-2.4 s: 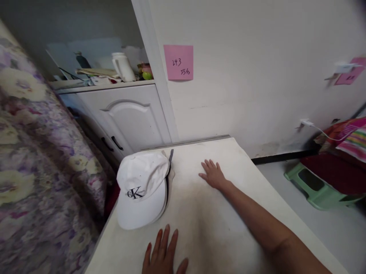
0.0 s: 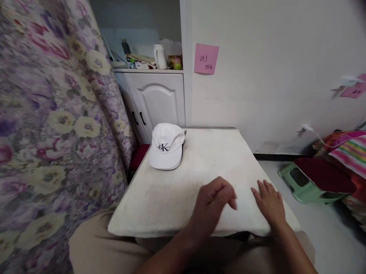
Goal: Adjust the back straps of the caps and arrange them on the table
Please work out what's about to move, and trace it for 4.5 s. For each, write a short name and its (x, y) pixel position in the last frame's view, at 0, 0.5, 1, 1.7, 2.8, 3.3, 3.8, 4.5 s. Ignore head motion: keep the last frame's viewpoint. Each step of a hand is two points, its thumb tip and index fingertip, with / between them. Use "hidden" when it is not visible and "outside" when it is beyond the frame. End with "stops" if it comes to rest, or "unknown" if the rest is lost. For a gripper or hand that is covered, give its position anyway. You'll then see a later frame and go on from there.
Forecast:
left hand: (233, 187)/(234, 207) (199, 196)/(194, 180) (197, 198)/(192, 183) (188, 197)/(188, 185) (191, 193)/(192, 190) (189, 188)/(195, 192) (189, 157)/(201, 175) (188, 146)/(200, 168)
right hand: (254, 190)/(259, 183) (255, 191)/(259, 183) (256, 191)/(261, 184) (231, 191)/(231, 184) (222, 191)/(223, 197) (223, 188)/(222, 199) (232, 161)/(221, 181) (231, 150)/(219, 172)

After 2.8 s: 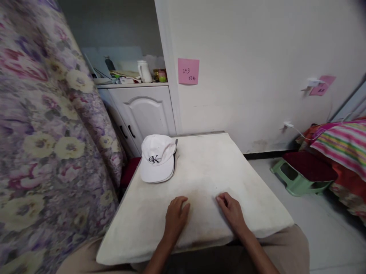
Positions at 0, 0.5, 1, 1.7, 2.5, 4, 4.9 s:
white CK baseball cap: (158, 158) (158, 158) (158, 158) (158, 158) (158, 158) (155, 139) (210, 181)
left hand: (187, 204)/(188, 201) (184, 199)/(190, 203) (179, 168)/(193, 184) (177, 157)/(192, 178) (178, 196)/(179, 196) (151, 158)/(147, 150) (201, 210)/(199, 199)
right hand: (217, 197)/(219, 203) (217, 194)/(218, 206) (221, 166)/(213, 187) (219, 155)/(211, 179) (197, 195)/(194, 195) (196, 202)/(193, 203) (229, 181)/(222, 173)

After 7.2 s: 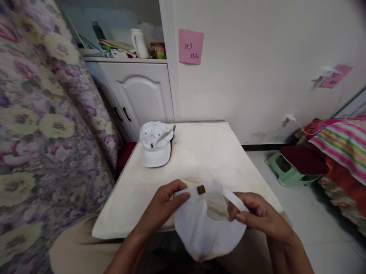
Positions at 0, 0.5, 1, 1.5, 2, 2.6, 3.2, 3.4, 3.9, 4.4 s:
white CK baseball cap: (209, 222) (208, 219) (196, 223) (193, 226) (195, 226) (200, 233) (197, 230) (197, 230) stops
left hand: (191, 192)/(188, 198) (192, 197)/(190, 203) (172, 198)/(176, 198) (171, 200)/(172, 202) (177, 200)/(179, 204) (183, 206)/(179, 211) (180, 200)/(178, 203) (180, 200)/(178, 202) (180, 200)/(179, 202) (183, 201)/(181, 203)
right hand: (237, 217)/(233, 221) (222, 189)/(222, 194) (199, 180)/(200, 186) (184, 190)/(184, 194) (198, 184)/(198, 188) (197, 193)/(203, 200) (192, 199)/(197, 205) (193, 197)/(197, 203) (194, 199)/(197, 204) (196, 199)/(199, 204)

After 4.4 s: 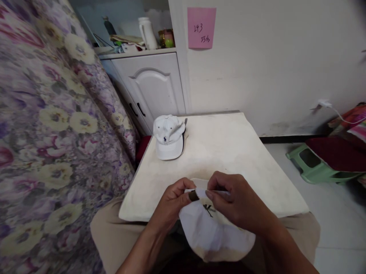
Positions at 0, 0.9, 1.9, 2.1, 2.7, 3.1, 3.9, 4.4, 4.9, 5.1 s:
white CK baseball cap: (214, 225) (218, 224) (220, 225) stops
left hand: (196, 194)/(193, 195) (205, 195)/(201, 197) (207, 196)/(202, 199) (208, 196)/(203, 199) (209, 195)/(203, 200) (210, 195)/(205, 200) (215, 203)/(207, 205) (215, 204)/(205, 209) stops
right hand: (209, 193)/(212, 198) (210, 196)/(212, 200) (211, 198)/(214, 201) (211, 198)/(215, 202) (214, 195)/(214, 194) (218, 194)/(215, 194) (219, 204)/(225, 211) (218, 206)/(225, 212) (217, 202)/(223, 212) (218, 198)/(220, 209)

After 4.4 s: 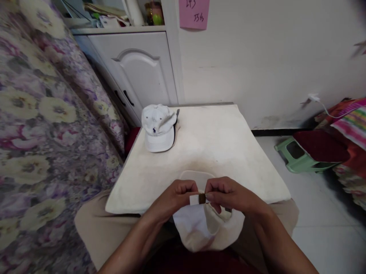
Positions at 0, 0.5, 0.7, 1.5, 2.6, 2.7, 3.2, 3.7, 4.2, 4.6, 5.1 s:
white CK baseball cap: (208, 217) (207, 217) (208, 217) (208, 218) (208, 217) (208, 215) (209, 216) (213, 196) (204, 175) (203, 171) (202, 169)
left hand: (203, 197)/(192, 202) (203, 195)/(193, 202) (202, 194)/(194, 202) (203, 190)/(194, 201) (204, 196)/(198, 201) (201, 195)/(196, 200) (190, 184)/(188, 187) (188, 158)/(190, 152) (187, 144)/(195, 140) (186, 147)/(190, 148) (183, 149)/(189, 147)
right hand: (206, 198)/(212, 204) (205, 194)/(211, 203) (206, 191)/(208, 201) (201, 200)/(200, 190) (204, 191)/(206, 191) (209, 189)/(209, 190) (240, 198)/(230, 189) (232, 151)/(231, 148) (221, 145)/(210, 147) stops

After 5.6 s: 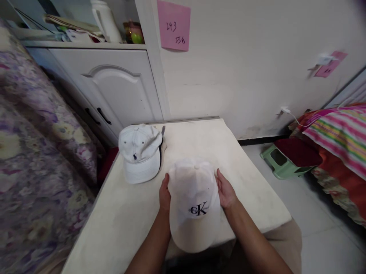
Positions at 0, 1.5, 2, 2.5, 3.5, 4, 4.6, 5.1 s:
white CK baseball cap: (194, 203) (201, 210) (199, 215) (194, 217) (197, 214) (194, 213) (217, 160) (219, 129)
left hand: (172, 175)/(187, 171) (181, 184)/(189, 182) (172, 187)/(178, 183) (169, 187)/(172, 182) (173, 181)/(185, 180) (173, 186)/(188, 188) (178, 182)/(183, 182) (181, 183)/(183, 183)
right hand: (215, 171)/(205, 173) (223, 182)/(216, 178) (219, 185)/(212, 181) (216, 186)/(207, 186) (222, 244)/(214, 220) (216, 245)/(212, 231) (231, 182)/(231, 168) (225, 142)/(227, 135)

